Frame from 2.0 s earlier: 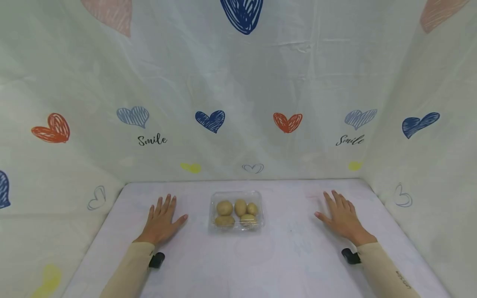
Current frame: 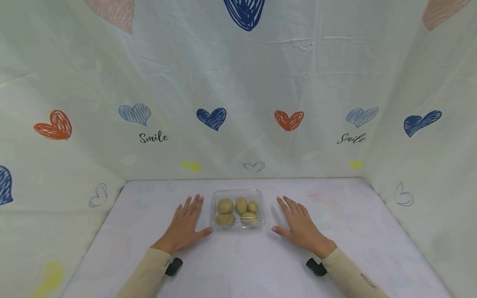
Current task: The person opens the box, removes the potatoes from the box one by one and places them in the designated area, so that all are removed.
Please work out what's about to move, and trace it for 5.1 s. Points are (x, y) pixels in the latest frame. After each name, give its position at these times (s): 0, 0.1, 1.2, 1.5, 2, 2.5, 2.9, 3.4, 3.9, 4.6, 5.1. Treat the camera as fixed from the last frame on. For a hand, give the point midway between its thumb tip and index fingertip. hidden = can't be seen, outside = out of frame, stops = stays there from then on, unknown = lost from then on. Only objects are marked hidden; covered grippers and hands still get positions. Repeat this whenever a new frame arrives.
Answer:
left hand: (204, 215) (205, 215) (217, 216) (218, 216) stops
right hand: (274, 215) (272, 215) (252, 215) stops

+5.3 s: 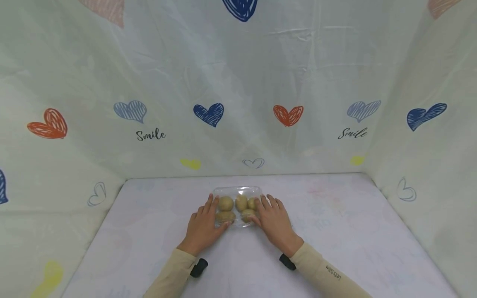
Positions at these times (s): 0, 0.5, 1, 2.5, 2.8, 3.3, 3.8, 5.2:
left hand: (220, 212) (220, 212) (219, 215) (212, 215) (215, 216) (214, 213) (211, 212) (209, 215)
right hand: (251, 211) (251, 212) (251, 212) (250, 212) (251, 212) (252, 209) (258, 194) (259, 177)

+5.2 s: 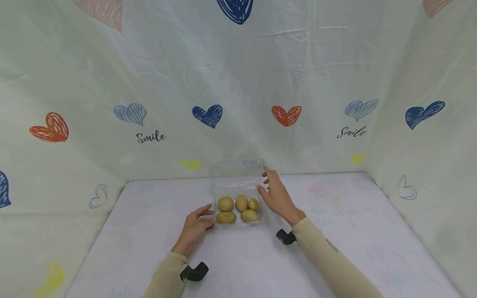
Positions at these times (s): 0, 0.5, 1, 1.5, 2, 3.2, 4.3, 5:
right hand: (259, 177) (254, 184) (245, 201) (244, 215) (245, 219) (244, 220) (241, 219) (242, 216)

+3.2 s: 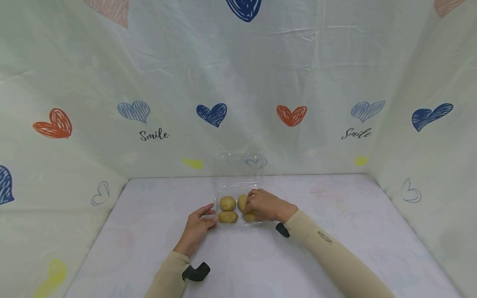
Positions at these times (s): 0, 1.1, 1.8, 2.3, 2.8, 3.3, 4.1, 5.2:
oval yellow potato: (251, 215) (250, 215) (249, 210) (256, 207) (269, 202) (284, 201) (295, 204) (297, 201)
right hand: (246, 220) (243, 219) (245, 216) (250, 212) (264, 206) (279, 205) (290, 207) (294, 203)

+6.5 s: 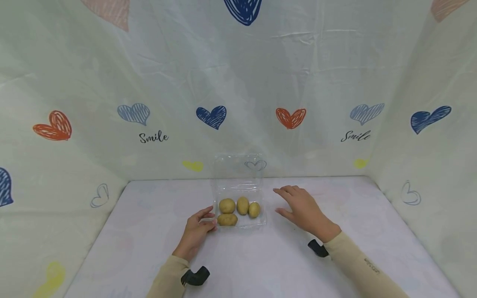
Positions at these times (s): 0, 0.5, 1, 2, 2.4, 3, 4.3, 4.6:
small yellow potato: (254, 209) (254, 209) (254, 209) (253, 210) (253, 210) (253, 210) (275, 213) (284, 214)
right hand: (274, 202) (258, 207) (250, 210) (252, 212) (252, 211) (251, 212) (273, 218) (283, 218)

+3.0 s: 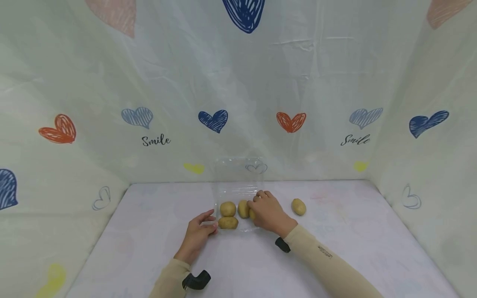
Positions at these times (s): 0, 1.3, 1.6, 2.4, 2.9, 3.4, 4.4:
small yellow potato: (254, 213) (276, 216) (285, 217) (306, 216) (314, 211) (313, 208) (311, 205)
right hand: (251, 215) (274, 220) (283, 221) (306, 219) (313, 214) (312, 210) (309, 207)

